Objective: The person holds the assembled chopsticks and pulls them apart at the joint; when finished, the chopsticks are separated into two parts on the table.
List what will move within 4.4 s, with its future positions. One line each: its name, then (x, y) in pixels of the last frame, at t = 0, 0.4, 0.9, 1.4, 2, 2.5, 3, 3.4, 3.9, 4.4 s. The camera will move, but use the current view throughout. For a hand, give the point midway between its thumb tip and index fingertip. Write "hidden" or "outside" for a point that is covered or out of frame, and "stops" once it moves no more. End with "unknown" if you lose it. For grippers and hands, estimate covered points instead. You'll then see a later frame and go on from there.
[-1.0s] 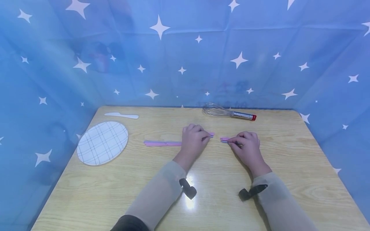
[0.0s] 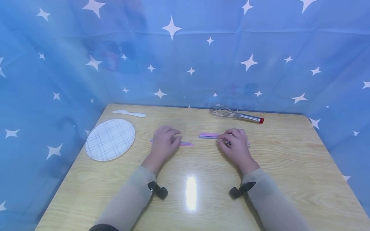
left hand: (186, 135) (173, 137) (166, 142) (166, 141) (166, 142) (166, 142) (166, 142) (165, 141) (167, 141) (174, 140)
right hand: (222, 141) (210, 141) (189, 145) (184, 144) (184, 144) (184, 145) (185, 144) (184, 141) (186, 142) (192, 141)

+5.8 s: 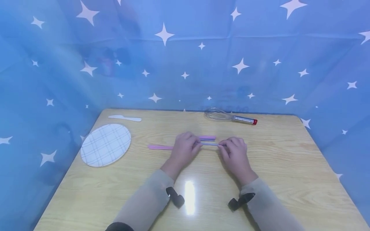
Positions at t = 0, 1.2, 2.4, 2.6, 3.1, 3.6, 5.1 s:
blue chopstick half: (201, 144) (211, 143) (209, 141) (210, 141) (209, 140) (212, 139) (201, 140)
blue chopstick half: (219, 145) (228, 146) (234, 148) (234, 148) (233, 147) (233, 146) hidden
left hand: (206, 144) (216, 144) (215, 141) (214, 141) (214, 140) (213, 138) (186, 138)
right hand: (224, 146) (232, 147) (239, 149) (239, 149) (238, 148) (239, 148) (227, 142)

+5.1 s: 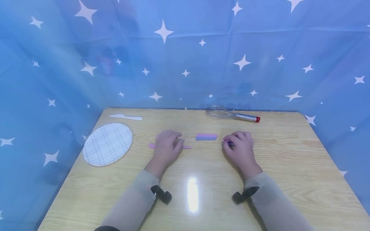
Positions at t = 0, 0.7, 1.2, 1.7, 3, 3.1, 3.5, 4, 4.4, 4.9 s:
pink chopstick half: (153, 145) (155, 146) (157, 146) (159, 146) (160, 145) (160, 145) (163, 144) (168, 144) (176, 143) (189, 142)
pink chopstick half: (185, 147) (185, 147) (176, 146) (177, 146) (177, 145) (177, 144) (179, 144) (184, 144) (193, 144) (206, 143)
left hand: (187, 137) (171, 141) (171, 145) (171, 146) (172, 144) (172, 144) (172, 143) (175, 143) (183, 143) (195, 142)
right hand: (229, 141) (205, 141) (185, 144) (181, 147) (181, 145) (181, 145) (182, 144) (188, 144) (196, 144) (209, 143)

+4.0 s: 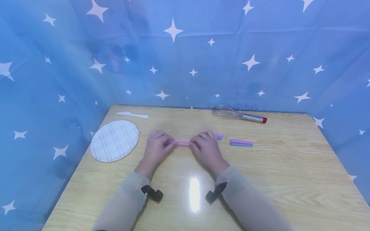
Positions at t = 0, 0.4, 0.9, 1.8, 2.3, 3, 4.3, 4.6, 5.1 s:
pink chopstick half: (175, 142) (183, 142) (197, 141) (219, 142) (220, 141) (219, 140) (222, 138) (214, 139) (214, 139)
pink chopstick half: (191, 142) (200, 143) (213, 142) (234, 145) (236, 145) (240, 146) stops
left hand: (181, 142) (189, 142) (201, 141) (223, 143) (225, 142) (222, 141) (220, 140) (220, 143) (203, 142)
right hand: (194, 143) (202, 143) (215, 143) (238, 145) (239, 146) (243, 146) (242, 147) (230, 147) (207, 147)

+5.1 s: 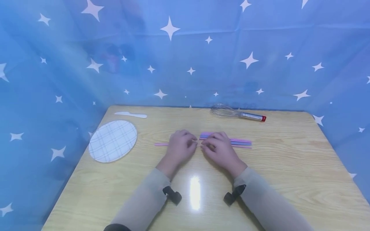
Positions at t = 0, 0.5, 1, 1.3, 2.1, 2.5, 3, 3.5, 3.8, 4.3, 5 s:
pink chopstick half: (163, 144) (163, 145) (163, 145) (163, 146) (165, 143) (171, 141) (182, 143) (194, 143) (201, 144) (208, 144) (209, 142)
pink chopstick half: (183, 145) (183, 145) (181, 145) (181, 146) (183, 144) (189, 142) (200, 145) (212, 146) (219, 146) (227, 146) (239, 147)
left hand: (201, 141) (176, 144) (170, 145) (169, 146) (171, 142) (176, 141) (188, 142) (200, 143) (207, 144) (214, 143) (214, 141)
right hand: (206, 146) (192, 145) (184, 146) (185, 147) (187, 144) (192, 143) (204, 145) (216, 146) (224, 146) (231, 146) (243, 145)

